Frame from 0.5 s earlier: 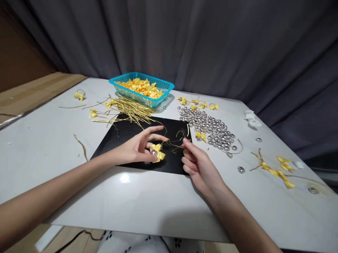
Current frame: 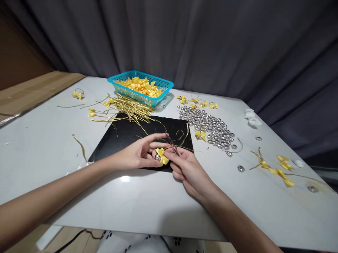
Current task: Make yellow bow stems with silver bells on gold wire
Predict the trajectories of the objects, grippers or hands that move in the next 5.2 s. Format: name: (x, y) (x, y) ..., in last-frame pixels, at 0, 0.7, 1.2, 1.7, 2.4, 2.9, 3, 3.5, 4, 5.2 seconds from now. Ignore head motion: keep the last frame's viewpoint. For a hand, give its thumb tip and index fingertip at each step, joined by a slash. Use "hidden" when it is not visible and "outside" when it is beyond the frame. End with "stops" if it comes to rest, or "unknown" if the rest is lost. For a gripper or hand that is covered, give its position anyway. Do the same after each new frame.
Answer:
yellow bow with silver bell and thin gold thread: (162, 157) (166, 154) (149, 132) (153, 139) (157, 139) (155, 137) (156, 140) (152, 143) (148, 142) (93, 138)
pink thread snips: (173, 147) (186, 143) (186, 145) (185, 143) (189, 146) stops
left hand: (162, 166)/(169, 136) (166, 159)/(165, 156) (151, 137)/(143, 135) (154, 142)/(149, 139) (158, 140)/(155, 136) (157, 139)/(154, 134) (158, 143)/(155, 138) (151, 146)/(150, 144) (144, 141)/(142, 143) (93, 138)/(92, 142)
right hand: (163, 151)/(169, 155) (176, 142)/(182, 148) (182, 147)/(187, 151) (181, 145)/(186, 141) (161, 151)/(165, 139) (181, 138)/(180, 146) (184, 137)/(185, 144) (207, 130)/(207, 134) (227, 129)/(228, 131) (156, 155)/(151, 165)

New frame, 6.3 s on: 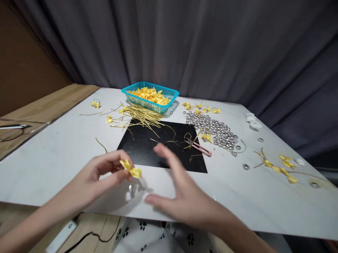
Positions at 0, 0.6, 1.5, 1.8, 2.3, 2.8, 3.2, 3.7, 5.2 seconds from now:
yellow bow with silver bell and thin gold thread: (131, 170) (131, 166) (130, 161) (134, 166) (130, 163) (132, 171) (135, 174) (134, 180) (135, 177)
left hand: (128, 167)/(126, 172) (130, 167)/(127, 171) (130, 160)/(129, 156) (131, 165)/(131, 162) (129, 160)/(129, 158) (132, 167)/(130, 165) (134, 172)/(133, 170) (134, 180)/(139, 180) (132, 175)/(134, 180)
right hand: (151, 189)/(159, 145) (205, 157)/(203, 165) (129, 180)/(130, 181) (156, 173)/(157, 182) (197, 165)/(198, 171) (212, 165)/(214, 167) (210, 149)/(211, 157) (205, 173)/(200, 179) (206, 167)/(202, 171)

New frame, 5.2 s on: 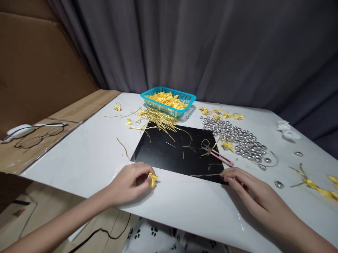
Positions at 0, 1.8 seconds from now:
yellow bow with silver bell and thin gold thread: (153, 180) (168, 204)
left hand: (150, 178)/(151, 183) (157, 203)/(165, 203)
right hand: (230, 180)/(223, 183) (206, 231)/(197, 178)

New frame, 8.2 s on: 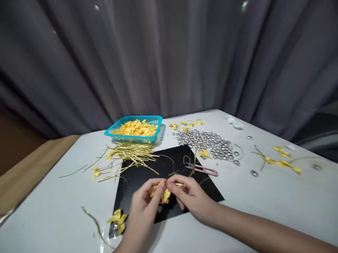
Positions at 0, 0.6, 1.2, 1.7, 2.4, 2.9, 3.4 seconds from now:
yellow bow with silver bell and gold wire loop: (161, 193) (165, 187) (162, 193) (162, 193) (155, 191) (111, 185) (75, 180)
left hand: (169, 184)/(169, 185) (166, 182)/(164, 182) (170, 193)/(166, 190) (166, 192)/(161, 192) (155, 189)/(151, 187) unknown
right hand: (166, 183)/(166, 190) (170, 175)/(172, 182) (171, 173)/(176, 180) (176, 169)/(177, 176) (176, 170)/(176, 174) (170, 177)/(167, 169) (170, 181)/(167, 168)

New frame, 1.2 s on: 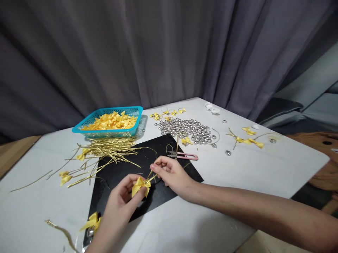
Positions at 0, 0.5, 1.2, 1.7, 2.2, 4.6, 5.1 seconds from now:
yellow bow with silver bell and gold wire loop: (141, 186) (140, 186) (131, 186) (77, 189) (28, 192) (34, 199) (34, 199)
pink thread snips: (184, 156) (184, 156) (184, 156) (184, 156) (184, 156) (183, 139) (187, 137)
left hand: (148, 185)/(145, 182) (144, 185)/(140, 185) (133, 184)/(130, 183) unknown
right hand: (149, 165)/(155, 171) (155, 159)/(157, 166) (155, 160)/(156, 164) (151, 168)/(148, 160) (150, 172)/(148, 160) (186, 136)/(185, 141) (185, 142)/(191, 144)

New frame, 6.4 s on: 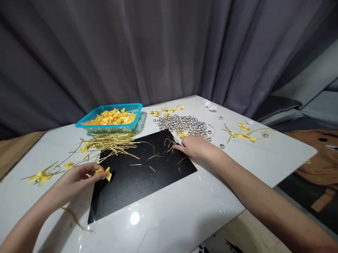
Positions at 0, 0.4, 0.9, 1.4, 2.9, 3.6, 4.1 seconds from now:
yellow bow with silver bell and thin gold thread: (104, 173) (108, 165) (137, 172) (138, 172) (137, 170) (146, 178) (140, 172)
pink thread snips: (175, 143) (177, 142) (183, 148) stops
left hand: (108, 173)/(106, 178) (113, 166)/(109, 167) (138, 172)/(134, 175) (137, 170)/(132, 177) (136, 171)/(131, 175) (143, 179)/(140, 187) (140, 172)/(134, 179)
right hand: (173, 146)/(188, 154) (172, 145)/(186, 150) (133, 185)/(140, 181) (138, 182)/(138, 172) (158, 143)/(174, 151) (153, 152)/(162, 160) (144, 184)/(147, 190)

